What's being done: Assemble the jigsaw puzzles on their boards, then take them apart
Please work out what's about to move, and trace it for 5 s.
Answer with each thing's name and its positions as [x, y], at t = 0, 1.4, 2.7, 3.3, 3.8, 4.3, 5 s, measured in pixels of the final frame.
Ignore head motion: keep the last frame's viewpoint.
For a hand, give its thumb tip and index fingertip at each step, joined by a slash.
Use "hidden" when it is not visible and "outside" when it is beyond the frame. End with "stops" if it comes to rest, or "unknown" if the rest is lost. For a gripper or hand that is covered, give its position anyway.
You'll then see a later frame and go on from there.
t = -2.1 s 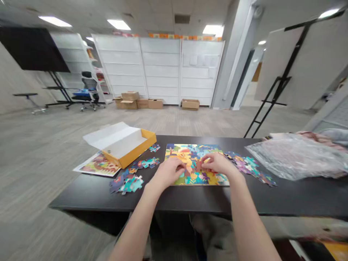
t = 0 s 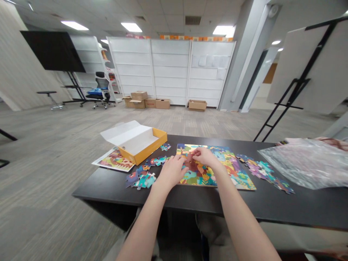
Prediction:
dark blue jigsaw piece: hidden [206, 156] [206, 156] [206, 156] [208, 157] [214, 159] [213, 162]
left hand: [187, 168]/[186, 162] [155, 160]/[156, 155] [163, 166]/[162, 162] [166, 160]/[164, 153] [164, 164]/[163, 159] stops
right hand: [195, 158]/[192, 156] [209, 153]/[207, 152] [214, 153]/[212, 154] [211, 156]/[209, 154] [210, 161]/[209, 154] [217, 158]/[215, 153] [218, 161]/[214, 156]

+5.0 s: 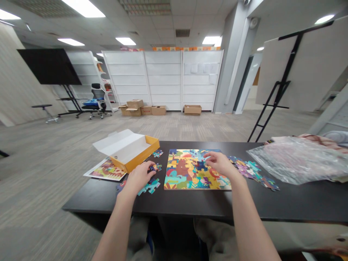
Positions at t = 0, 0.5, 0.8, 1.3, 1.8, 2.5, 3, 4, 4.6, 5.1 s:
dark blue jigsaw piece: [201, 165] [202, 162] [200, 155] [189, 159] [186, 159] [184, 160] [193, 158] [196, 169] [197, 169] [199, 165]
left hand: [153, 171]/[155, 165] [154, 171]/[155, 165] [155, 170]/[156, 165] [182, 162]/[182, 155] [184, 162]/[182, 156] [183, 161]/[180, 157] [187, 165]/[190, 161] [191, 173]/[192, 176] [191, 175]/[197, 174] [190, 173]/[189, 173]
right hand: [207, 163]/[203, 159] [205, 159]/[206, 160] [204, 157]/[202, 154] [194, 161]/[192, 158] [192, 161]/[188, 160] [190, 162]/[188, 159] [198, 162]/[196, 160] [202, 170]/[203, 170] [202, 170]/[203, 170] [203, 165]/[205, 164]

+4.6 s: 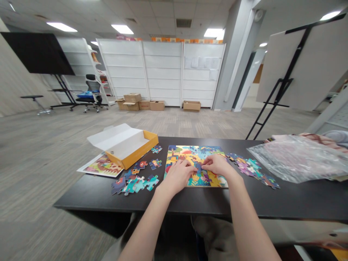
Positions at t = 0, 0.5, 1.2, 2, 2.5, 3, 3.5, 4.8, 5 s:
dark blue jigsaw piece: [198, 167] [200, 162] [200, 159] [199, 160] [199, 160] [199, 160] [199, 160] hidden hidden
purple patterned jigsaw piece: hidden hidden hidden hidden [241, 166] [244, 169] [242, 172] [208, 160] [217, 157]
left hand: [192, 172]/[197, 172] [190, 171]/[190, 171] [188, 172]/[188, 174] [187, 170]/[189, 176] [187, 170]/[189, 173] [186, 170]/[188, 172] [187, 170]/[188, 172] [208, 162]/[206, 157] [213, 157]/[215, 151]
right hand: [202, 168]/[203, 167] [203, 162]/[206, 161] [204, 157]/[203, 157] [240, 158]/[243, 158] [241, 170]/[244, 167] [246, 175]/[244, 167] [245, 177]/[247, 174] [227, 154]/[224, 152] [231, 160]/[227, 160]

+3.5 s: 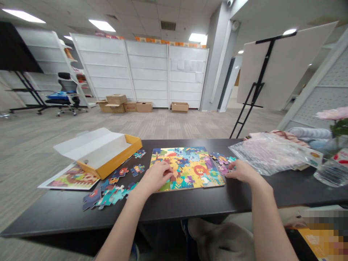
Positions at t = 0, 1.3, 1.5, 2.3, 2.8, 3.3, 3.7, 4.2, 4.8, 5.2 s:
purple patterned jigsaw piece: [224, 170] [191, 162] [200, 158] [205, 162] [207, 162] [203, 162] [204, 161] stops
left hand: [171, 173]/[172, 175] [190, 164]/[188, 159] [196, 159]/[198, 152] [203, 164]/[202, 162] [204, 166]/[204, 162] [200, 165]/[202, 157] [199, 164]/[202, 159] [194, 159]/[199, 151] [197, 158]/[200, 159] [195, 158]/[196, 152]
right hand: [227, 175]/[229, 172] [209, 155]/[207, 152] [214, 160]/[210, 159] [211, 164]/[207, 166] [213, 163]/[207, 164] [215, 162]/[207, 159] [214, 164]/[207, 157] [213, 163]/[207, 158] stops

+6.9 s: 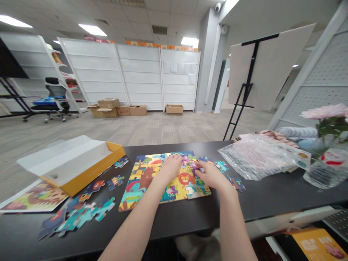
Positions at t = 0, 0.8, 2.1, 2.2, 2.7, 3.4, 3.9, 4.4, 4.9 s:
right hand: [196, 171]/[194, 166] [197, 173]/[193, 175] [216, 164]/[211, 162] [228, 162]/[224, 160] [207, 168]/[212, 164] [207, 168]/[211, 164] [207, 170]/[207, 164] [206, 170]/[209, 166] [209, 159]/[208, 155]

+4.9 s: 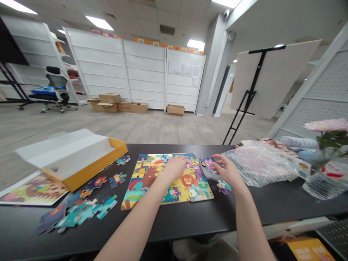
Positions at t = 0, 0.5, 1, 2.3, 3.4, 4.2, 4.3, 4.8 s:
pink and lilac jigsaw piece: [210, 165] [194, 156] [195, 163] stops
right hand: [213, 163]/[211, 158] [197, 156]/[194, 152] [197, 163]/[195, 160] [195, 163]/[193, 161] [199, 165]/[197, 164] [203, 199]/[200, 188] [204, 197]/[201, 186] [234, 180]/[233, 178]

